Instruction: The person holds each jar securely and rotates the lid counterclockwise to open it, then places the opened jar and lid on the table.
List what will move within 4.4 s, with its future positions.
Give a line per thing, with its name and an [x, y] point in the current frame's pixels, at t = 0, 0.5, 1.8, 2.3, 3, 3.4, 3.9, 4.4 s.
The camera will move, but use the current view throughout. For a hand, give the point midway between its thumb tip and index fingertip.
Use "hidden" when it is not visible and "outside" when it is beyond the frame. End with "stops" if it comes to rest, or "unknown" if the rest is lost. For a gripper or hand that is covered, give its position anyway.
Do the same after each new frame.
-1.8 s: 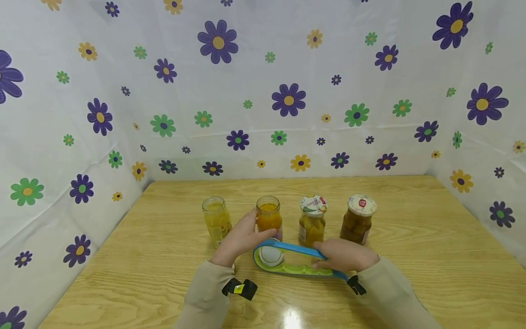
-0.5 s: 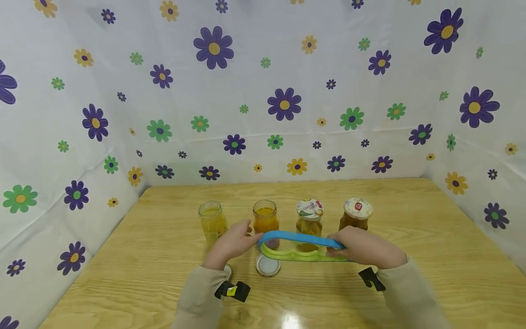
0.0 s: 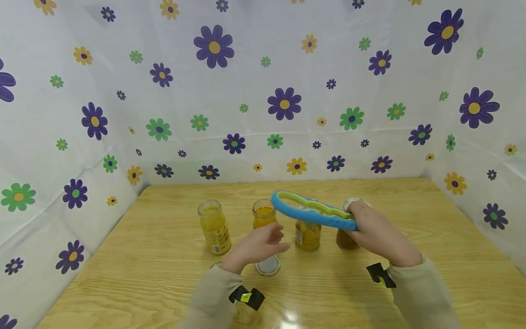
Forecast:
blue and green jar opener: [316, 212] [322, 197] [324, 195] [326, 199] [320, 214] [320, 215] [317, 216] [315, 216]
glass jar of yellow fruit chunks: [308, 232] [308, 232] [305, 243] [302, 238] [293, 235] stops
white lid with colorful fruit print: [307, 207] [307, 207] [305, 222] [300, 216] [295, 205] stops
left hand: [277, 232] [296, 213] [303, 231] [299, 223] [293, 210] stops
right hand: [332, 219] [338, 208] [338, 213] [341, 216] [338, 225] stops

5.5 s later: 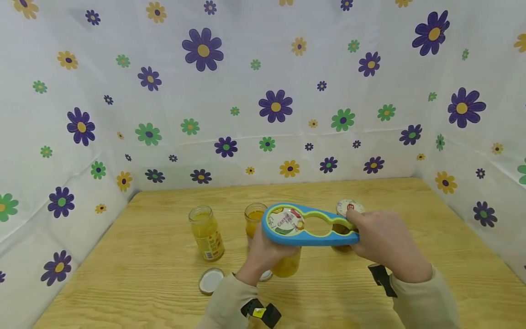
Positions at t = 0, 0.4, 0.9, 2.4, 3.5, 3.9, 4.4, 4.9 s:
blue and green jar opener: [311, 226] [313, 229] [317, 233] [318, 225] [319, 222] stops
glass jar of yellow fruit chunks: [286, 254] [286, 258] [289, 262] [292, 257] [293, 250] [294, 252] [301, 256] [305, 257]
white lid with colorful fruit print: [285, 220] [287, 225] [289, 230] [294, 215] [295, 211] [294, 213] [297, 210] [298, 210]
left hand: [287, 225] [287, 228] [289, 236] [295, 237] [294, 230] [295, 230] [302, 233] [302, 246]

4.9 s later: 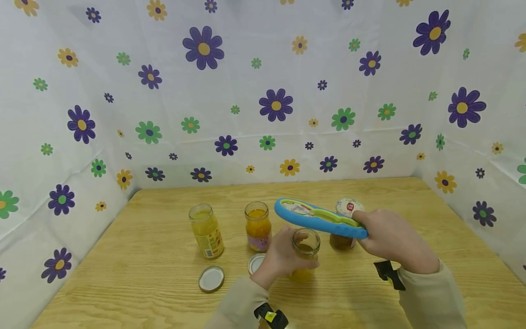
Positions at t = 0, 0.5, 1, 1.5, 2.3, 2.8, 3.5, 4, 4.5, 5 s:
blue and green jar opener: [321, 219] [320, 220] [313, 226] [316, 240] [335, 255] [333, 254] [332, 253] [326, 257] stops
glass jar of yellow fruit chunks: [305, 256] [304, 256] [304, 255] [303, 243] [305, 225] stops
white lid with colorful fruit print: [298, 208] [297, 210] [288, 217] [292, 232] [310, 251] [309, 249] [307, 249] [304, 254] [300, 258] [301, 258]
left hand: [302, 245] [301, 241] [301, 235] [298, 227] [299, 216] [297, 216] [291, 204] [282, 227] [278, 238] [275, 241]
right hand: [343, 228] [341, 229] [336, 233] [337, 243] [360, 250] [357, 249] [351, 252] [342, 259] [331, 266] [333, 265]

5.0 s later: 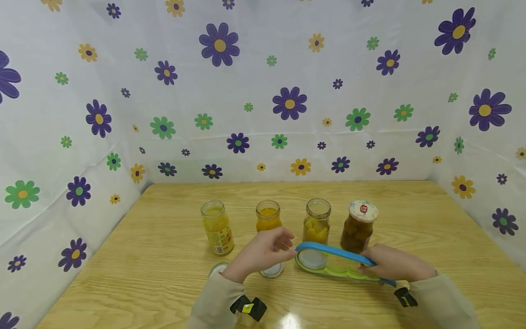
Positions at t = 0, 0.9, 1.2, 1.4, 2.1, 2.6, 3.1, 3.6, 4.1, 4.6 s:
blue and green jar opener: [339, 262] [341, 263] [341, 262] [341, 262] [341, 270] [339, 250] [362, 199] [368, 192] [373, 191] [375, 191]
left hand: [287, 240] [288, 246] [289, 247] [289, 248] [288, 247] [285, 244] [284, 243] [288, 246] [305, 247] [330, 233]
right hand: [344, 267] [345, 267] [345, 265] [345, 266] [345, 270] [348, 255] [361, 220] [366, 210] [375, 212] [378, 214]

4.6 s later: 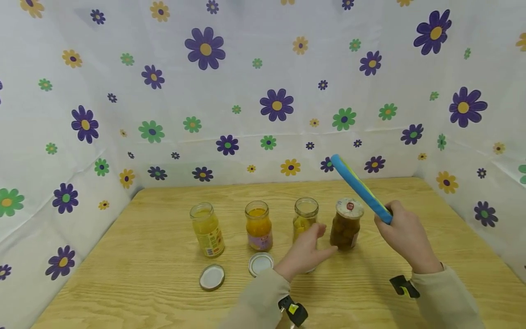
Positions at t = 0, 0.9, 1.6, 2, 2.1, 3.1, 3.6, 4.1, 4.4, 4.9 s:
blue and green jar opener: [361, 188] [364, 187] [352, 189] [344, 195] [342, 197] [336, 209] [323, 219] [321, 221] stops
glass jar of brown fruit: [345, 228] [347, 229] [337, 256] [328, 268] [328, 268] [306, 247] [296, 244] stops
white lid with red logo: [350, 207] [349, 208] [340, 234] [332, 245] [331, 246] [309, 221] [298, 213] stops
left hand: [319, 231] [337, 213] [327, 237] [326, 250] [326, 251] [306, 223] [297, 215] stops
right hand: [364, 211] [367, 210] [358, 211] [355, 213] [354, 214] [354, 218] [345, 224] [345, 226] [344, 226] [343, 229]

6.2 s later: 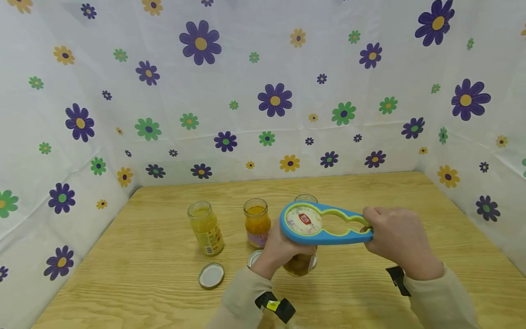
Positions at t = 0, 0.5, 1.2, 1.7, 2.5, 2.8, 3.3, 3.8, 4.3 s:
blue and green jar opener: [327, 225] [332, 232] [335, 240] [335, 238] [336, 235] [336, 234] [336, 231] [339, 220] [338, 218]
glass jar of brown fruit: [298, 254] [302, 264] [304, 273] [306, 271] [306, 269] [306, 268] [306, 267] [324, 265] [334, 273]
white lid with red logo: [304, 220] [308, 229] [311, 240] [312, 235] [312, 230] [313, 229] [314, 227] [317, 215] [316, 214]
left hand: [303, 224] [305, 234] [307, 246] [309, 245] [313, 248] [311, 244] [313, 242] [325, 244] [334, 266]

